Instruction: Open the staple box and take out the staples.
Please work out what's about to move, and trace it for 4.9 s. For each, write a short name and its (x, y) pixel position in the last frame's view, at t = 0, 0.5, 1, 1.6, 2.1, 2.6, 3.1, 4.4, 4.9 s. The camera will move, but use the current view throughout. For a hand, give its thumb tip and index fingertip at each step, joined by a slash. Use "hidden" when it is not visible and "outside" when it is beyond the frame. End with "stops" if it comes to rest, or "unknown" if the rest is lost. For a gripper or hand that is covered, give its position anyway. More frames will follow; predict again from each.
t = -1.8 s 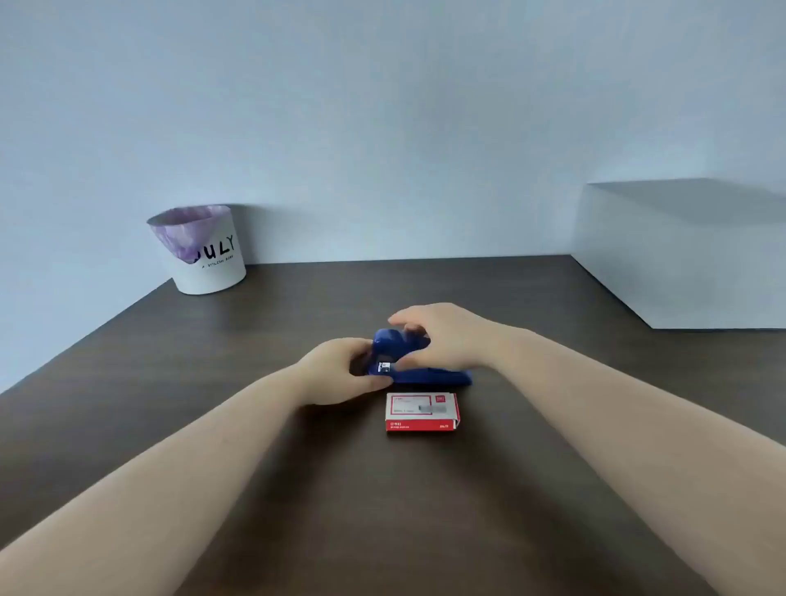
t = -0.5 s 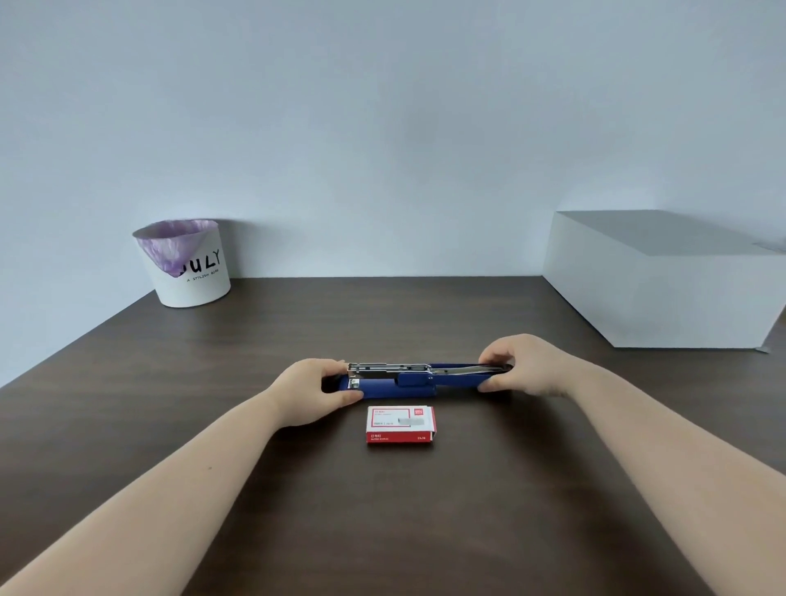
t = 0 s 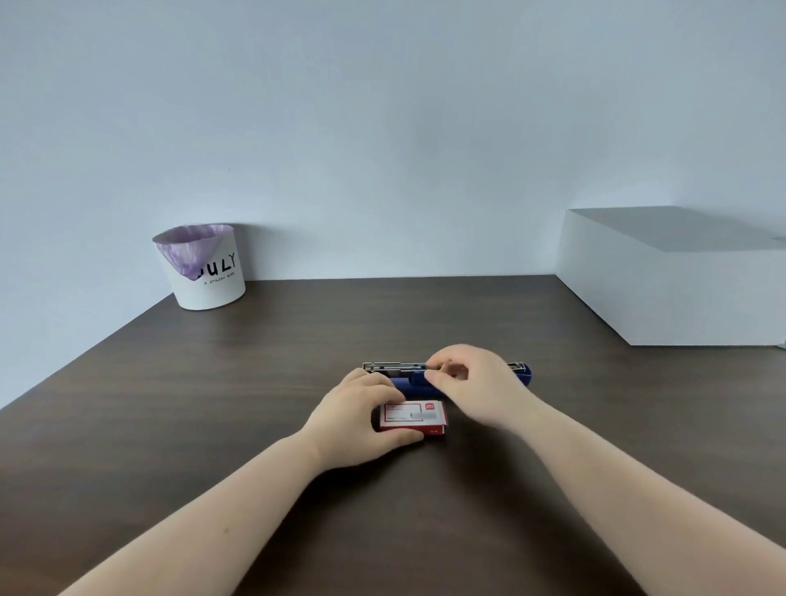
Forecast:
red and white staple box: (413, 417) (402, 393) (386, 380) (402, 361) (394, 377) (393, 370) (388, 371) (368, 395) (367, 389)
strip of metal staples: hidden hidden hidden hidden (430, 395) (475, 348) hidden hidden hidden
left hand: (425, 437)/(413, 401) (412, 413)/(401, 381) (389, 400)/(382, 369) (406, 372)/(403, 340) (398, 394)/(396, 359) (393, 384)/(387, 356) (387, 381)/(381, 357) (373, 417)/(370, 383) (377, 408)/(379, 379)
right hand: (427, 371)/(427, 368) (432, 381)/(424, 376) (446, 380)/(438, 373) (446, 373)/(436, 366) (438, 386)/(429, 385) (482, 344)/(476, 341) (456, 376)/(443, 360) (420, 406)/(418, 389) (424, 376)/(420, 359)

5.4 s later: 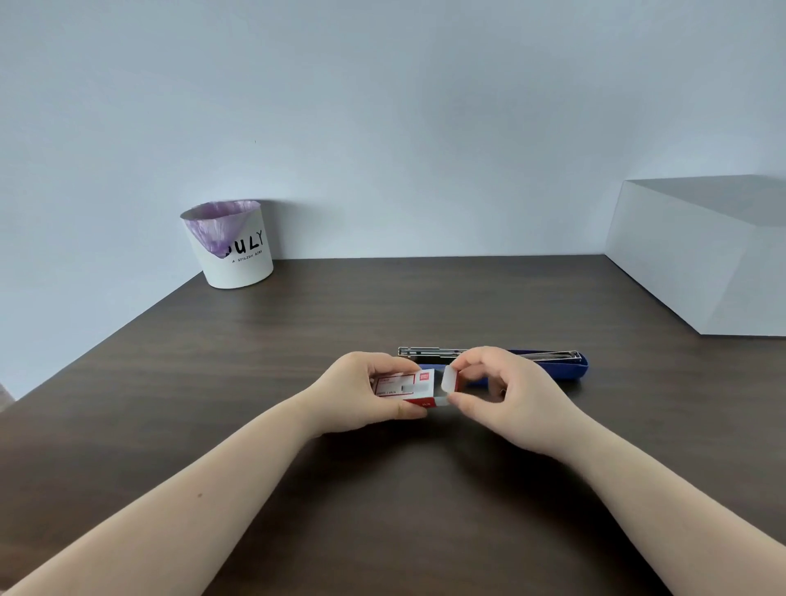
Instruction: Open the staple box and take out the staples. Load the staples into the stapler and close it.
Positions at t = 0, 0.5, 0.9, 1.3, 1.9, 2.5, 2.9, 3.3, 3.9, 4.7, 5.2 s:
red and white staple box: (408, 386) (418, 396) (415, 400) (418, 390) (427, 395) (432, 412) stops
strip of metal staples: hidden hidden hidden hidden hidden hidden (467, 344) (461, 338) (429, 351) stops
left hand: (425, 413)/(425, 371) (433, 417)/(441, 384) (433, 420)/(437, 389) (439, 411)/(445, 375) (448, 415)/(447, 379) (440, 410)/(436, 368) (394, 352)/(398, 355) (386, 351)/(389, 352) (410, 379)/(414, 355) (409, 379)/(412, 363) (409, 377)/(411, 362)
right hand: (450, 395)/(449, 372) (456, 413)/(449, 386) (450, 413)/(441, 400) (455, 383)/(455, 382) (459, 377)/(441, 355) (468, 337)/(460, 336) (467, 334)/(456, 331) (452, 338)/(447, 324) (449, 356)/(447, 344) (439, 349)/(436, 344) (454, 345)/(458, 356)

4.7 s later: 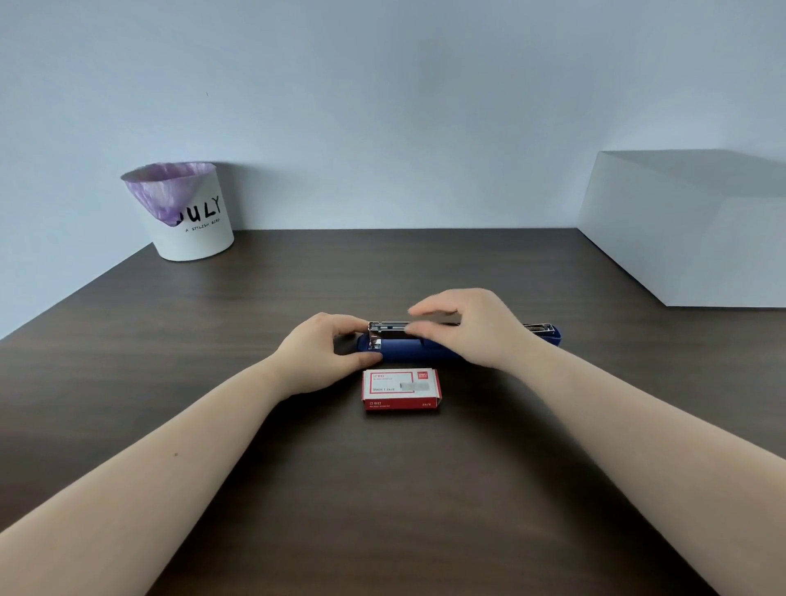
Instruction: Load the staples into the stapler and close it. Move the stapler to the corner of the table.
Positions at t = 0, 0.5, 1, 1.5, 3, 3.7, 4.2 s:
blue stapler: (432, 345) (432, 345) (432, 345) (430, 344) (497, 272) (569, 228) (570, 222)
left hand: (379, 355)/(383, 338) (380, 353)/(382, 337) (379, 353)/(380, 339) (380, 354)/(380, 341) (437, 272)/(425, 290) (489, 250)/(477, 261) (490, 250)/(478, 260)
right hand: (411, 323)/(408, 318) (426, 319)/(431, 330) (399, 339)/(397, 332) (468, 353)/(481, 339) (505, 277)/(518, 270) (579, 235)/(586, 233) (590, 233)/(591, 226)

